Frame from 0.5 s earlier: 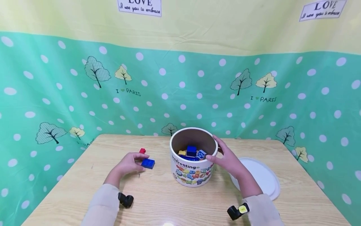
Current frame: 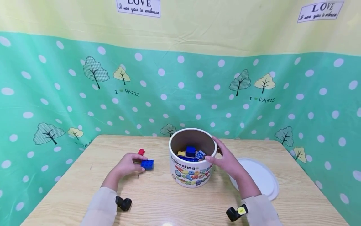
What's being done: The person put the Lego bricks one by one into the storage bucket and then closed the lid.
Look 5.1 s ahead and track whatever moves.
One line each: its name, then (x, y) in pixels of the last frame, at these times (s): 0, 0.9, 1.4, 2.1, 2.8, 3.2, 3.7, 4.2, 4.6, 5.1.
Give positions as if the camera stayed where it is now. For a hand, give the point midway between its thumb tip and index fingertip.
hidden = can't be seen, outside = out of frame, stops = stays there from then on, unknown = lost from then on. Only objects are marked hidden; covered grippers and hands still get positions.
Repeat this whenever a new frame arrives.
blue Lego brick: (147, 164) (152, 150) (158, 139) (176, 132) (190, 124) (195, 125) (192, 129) hidden hidden hidden
left hand: (143, 166) (148, 152) (153, 140) (172, 133) (187, 125) (191, 124) (191, 127) (189, 126) (172, 131) (162, 136)

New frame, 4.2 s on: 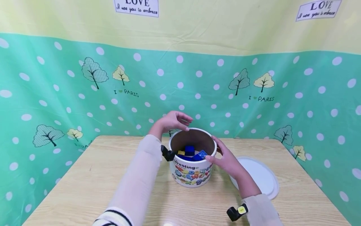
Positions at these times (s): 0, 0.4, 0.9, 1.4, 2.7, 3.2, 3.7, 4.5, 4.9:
small red Lego brick: (141, 153) (141, 153) (141, 153) (141, 153) (141, 154) (143, 157) (146, 155) (158, 144) (167, 137)
left hand: (188, 126) (172, 131) (161, 136) (150, 140) (140, 156) (142, 158) (144, 157) (157, 145) (167, 138)

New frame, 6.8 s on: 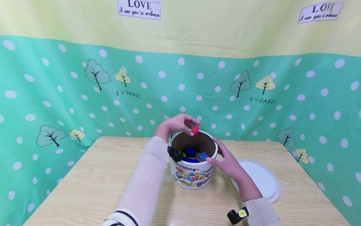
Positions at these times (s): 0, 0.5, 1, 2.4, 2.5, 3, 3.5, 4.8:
small red Lego brick: (195, 130) (194, 133) (191, 157) stops
left hand: (195, 130) (193, 133) (190, 126) (166, 145) (165, 147) (164, 161) (181, 183) (237, 190)
right hand: (208, 148) (209, 149) (209, 148) (216, 149) (218, 150) (233, 157) (257, 161) (280, 176)

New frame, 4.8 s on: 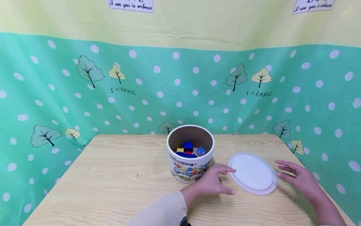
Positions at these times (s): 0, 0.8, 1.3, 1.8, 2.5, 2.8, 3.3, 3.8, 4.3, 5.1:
round white bucket lid: (252, 173) (252, 173) (254, 174) (256, 173) (262, 169) (265, 167) (271, 166) (273, 162) (270, 158) (238, 149)
left hand: (235, 184) (237, 175) (235, 172) (234, 170) (239, 166) (241, 165) (241, 166) (240, 163) (235, 163) (205, 149)
right hand: (276, 168) (276, 170) (277, 174) (280, 175) (288, 172) (291, 169) (299, 161) (300, 157) (295, 158) (266, 150)

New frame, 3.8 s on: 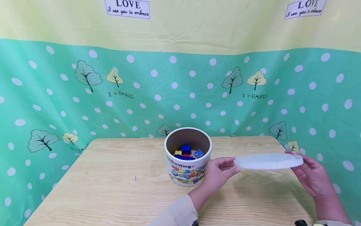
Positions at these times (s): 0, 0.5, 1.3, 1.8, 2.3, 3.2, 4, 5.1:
round white bucket lid: (269, 161) (264, 158) (233, 149) (213, 148) (199, 146) (190, 144) (188, 144) hidden
left hand: (237, 164) (231, 163) (202, 151) (184, 144) (170, 145) (167, 148) (166, 147) unknown
right hand: (295, 157) (291, 158) (262, 150) (240, 148) (224, 147) (212, 144) (208, 143) unknown

